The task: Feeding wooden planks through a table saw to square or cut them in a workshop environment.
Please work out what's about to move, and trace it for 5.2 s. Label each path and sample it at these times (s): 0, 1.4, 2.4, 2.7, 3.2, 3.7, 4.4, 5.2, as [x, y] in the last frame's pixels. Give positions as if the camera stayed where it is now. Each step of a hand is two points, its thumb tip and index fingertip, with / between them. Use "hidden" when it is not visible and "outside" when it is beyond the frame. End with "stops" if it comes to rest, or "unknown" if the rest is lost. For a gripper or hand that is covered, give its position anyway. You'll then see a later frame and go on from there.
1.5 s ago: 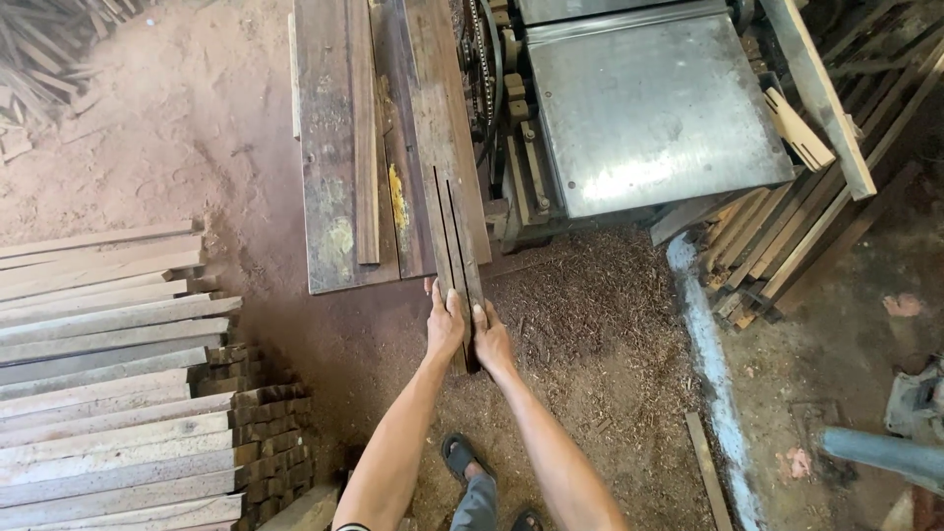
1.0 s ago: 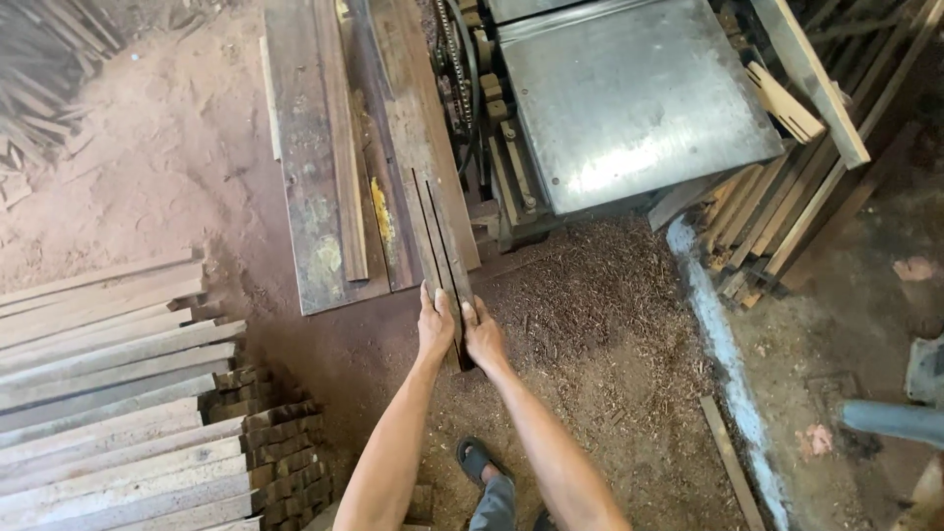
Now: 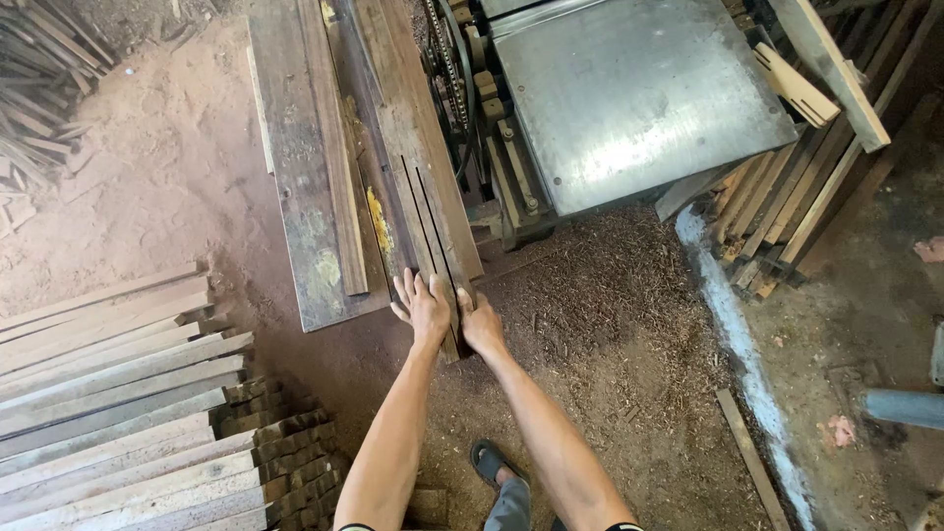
long slotted wooden plank: [417, 180] [416, 170] [424, 153] [426, 143] [414, 142] [418, 146] [411, 159] [462, 308]
sawn wooden strip: hidden hidden hidden hidden hidden [382, 152] [290, 172] [316, 213]
left hand: [435, 280]/[416, 274] [433, 256]/[410, 255] [431, 242]/[411, 240] [431, 238]/[411, 237] [441, 273]/[409, 261] [402, 284]/[407, 286] [331, 307]/[310, 318] [492, 418]/[491, 414]
right hand: [462, 291]/[479, 291] [456, 272]/[504, 276] [452, 255]/[494, 266] [450, 250]/[492, 265] [447, 253]/[492, 269] [453, 257]/[494, 272] [450, 274]/[495, 283] [511, 466]/[492, 491]

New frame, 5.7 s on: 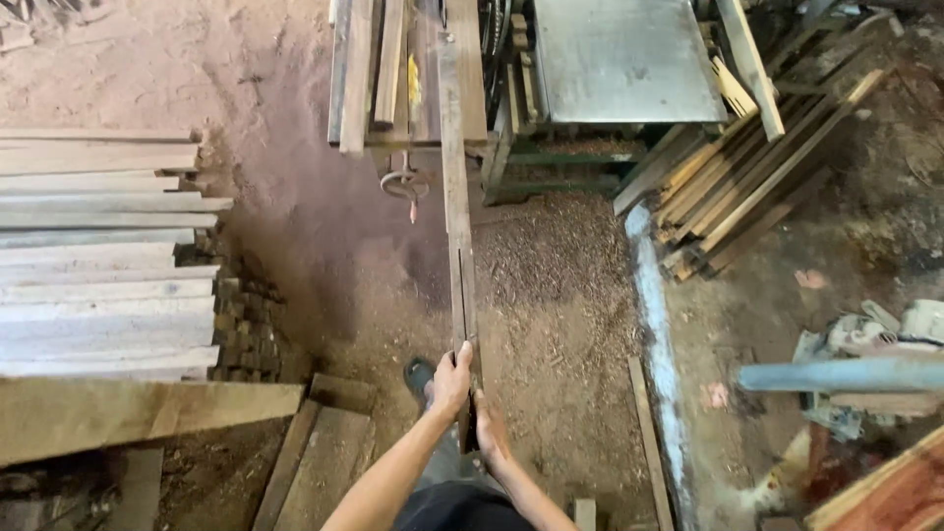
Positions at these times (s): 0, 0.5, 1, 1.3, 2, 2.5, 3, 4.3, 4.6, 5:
long slotted wooden plank: [459, 236] [460, 226] [456, 210] [455, 204] [451, 197] [446, 194] [448, 185] [451, 165] stops
left hand: [466, 343]/[461, 350] [472, 316]/[445, 303] [484, 312]/[443, 292] [479, 309]/[441, 289] [476, 295]/[438, 278] [473, 286]/[437, 267] [470, 276]/[437, 259] [470, 259]/[439, 245] [469, 255]/[434, 243] [468, 250]/[433, 239]
right hand: [480, 390]/[470, 388] [479, 358]/[463, 385] [475, 342]/[461, 361] [472, 339]/[458, 359] [468, 325]/[456, 341] [461, 316]/[450, 343] [459, 308]/[451, 328] [461, 289]/[457, 314] [460, 283]/[453, 312] [460, 279]/[456, 306]

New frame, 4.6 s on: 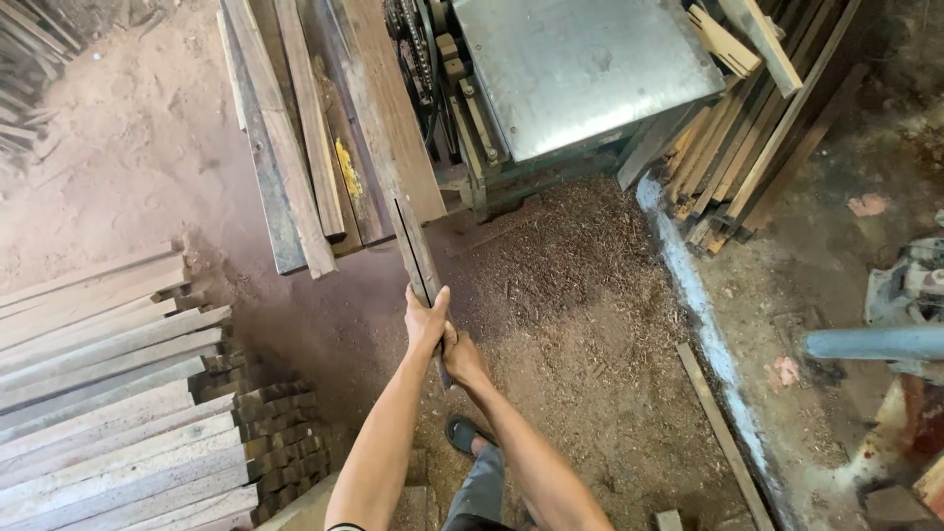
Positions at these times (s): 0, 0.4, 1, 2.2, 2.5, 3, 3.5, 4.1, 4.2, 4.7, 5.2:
long slotted wooden plank: [398, 192] [395, 187] [397, 176] [388, 164] [385, 153] [386, 145] [381, 136] [383, 120] [382, 119] [381, 109] [379, 106]
left hand: [446, 290]/[408, 282] [444, 284]/[406, 278] [442, 269]/[400, 261] [434, 258]/[391, 246] [433, 251]/[389, 238] [431, 237]/[385, 224] [427, 229]/[382, 216] [426, 218]/[381, 207] [425, 216]/[380, 204] [423, 206]/[380, 195] [421, 199]/[377, 188]
right hand: [445, 322]/[449, 347] [445, 317]/[451, 339] [442, 302]/[448, 323] [434, 286]/[443, 304] [432, 280]/[443, 298] [429, 265]/[442, 282] [425, 260]/[437, 271] [419, 251]/[433, 239] [421, 247]/[434, 237] [424, 233]/[432, 224] [428, 226]/[430, 216]

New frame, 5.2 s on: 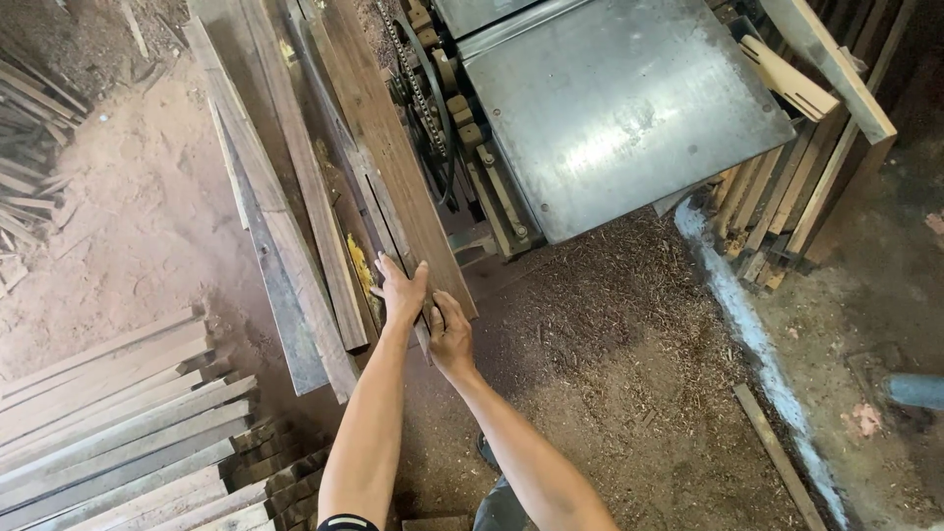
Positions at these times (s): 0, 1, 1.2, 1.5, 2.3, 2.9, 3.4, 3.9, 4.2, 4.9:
long slotted wooden plank: [370, 174] [367, 152] [369, 155] [366, 180] [373, 189] [444, 304] [469, 398] [475, 431] [471, 419] [464, 395]
sawn wooden strip: hidden hidden hidden [351, 178] [299, 223] [312, 240] stops
left hand: [426, 264]/[378, 254] [420, 246]/[375, 237] [418, 256]/[382, 248] [403, 290]/[389, 284] [350, 342]/[334, 352] [475, 400]/[460, 396] [516, 502]/[515, 496] outside/[501, 512] outside/[500, 506] [523, 497]/[487, 469]
right hand: [436, 308]/[437, 293] [429, 284]/[430, 271] [428, 284]/[430, 272] [424, 308]/[428, 293] [434, 344]/[450, 313] [494, 479]/[490, 476] outside outside outside [542, 527]/outside

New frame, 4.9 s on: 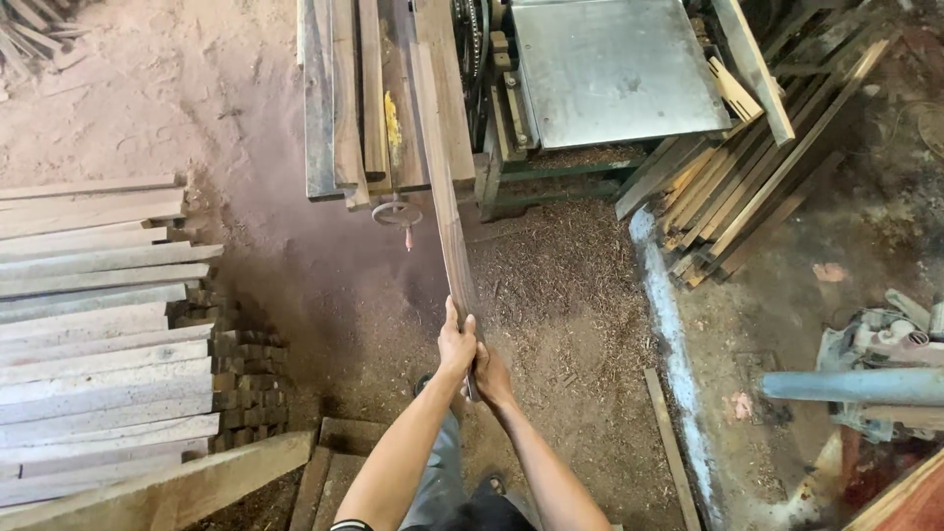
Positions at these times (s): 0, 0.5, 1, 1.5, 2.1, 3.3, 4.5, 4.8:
long slotted wooden plank: [447, 218] [447, 197] [445, 168] [443, 140] [439, 113] [491, 287] [477, 282] [464, 289]
left hand: [471, 318]/[446, 294] [468, 288]/[444, 265] [466, 255]/[442, 234] [464, 227]/[441, 208] [460, 199]/[436, 181] [470, 321]/[451, 289] [489, 285]/[485, 297] [471, 295]/[459, 291]
right hand: [481, 340]/[468, 361] [476, 308]/[465, 329] [472, 272]/[464, 297] [468, 244]/[464, 266] [465, 209]/[465, 235] [559, 446]/[548, 459] [527, 503]/[520, 489] [514, 487]/[507, 497]

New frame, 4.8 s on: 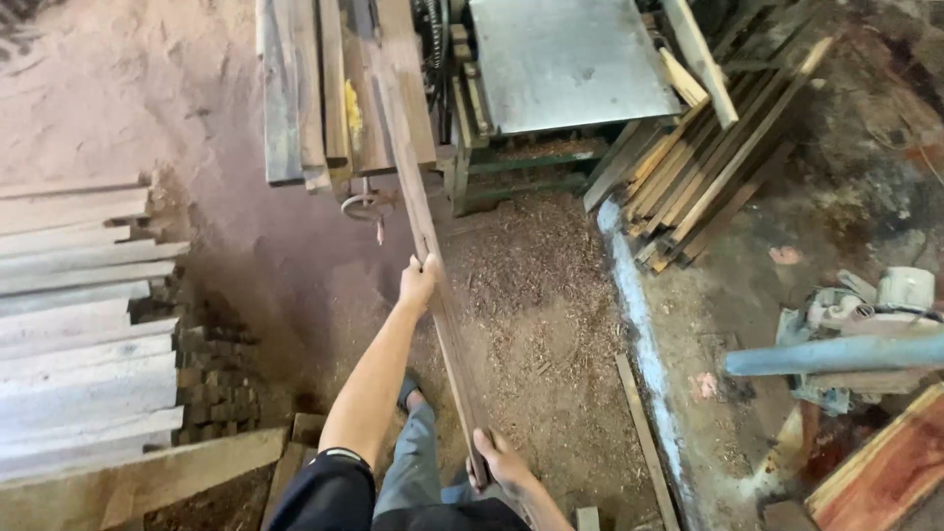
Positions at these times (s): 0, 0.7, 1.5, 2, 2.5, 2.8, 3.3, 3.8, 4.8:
long slotted wooden plank: [426, 251] [418, 236] [417, 224] [416, 213] [410, 192] [410, 175] [407, 155] [409, 138] [409, 116]
left hand: [434, 259]/[424, 258] [455, 336]/[414, 309] [451, 325]/[411, 303] [448, 304]/[410, 284] [441, 282]/[404, 264] [441, 267]/[404, 249] [439, 245]/[400, 226] [437, 224]/[399, 205] [437, 193]/[402, 173]
right hand: [477, 433]/[472, 445] [462, 378]/[444, 399] [456, 365]/[441, 391] [453, 341]/[437, 365] [446, 317]/[433, 349] [443, 299]/[429, 324] [439, 270]/[425, 298] [438, 251]/[426, 275] [438, 216]/[428, 239]

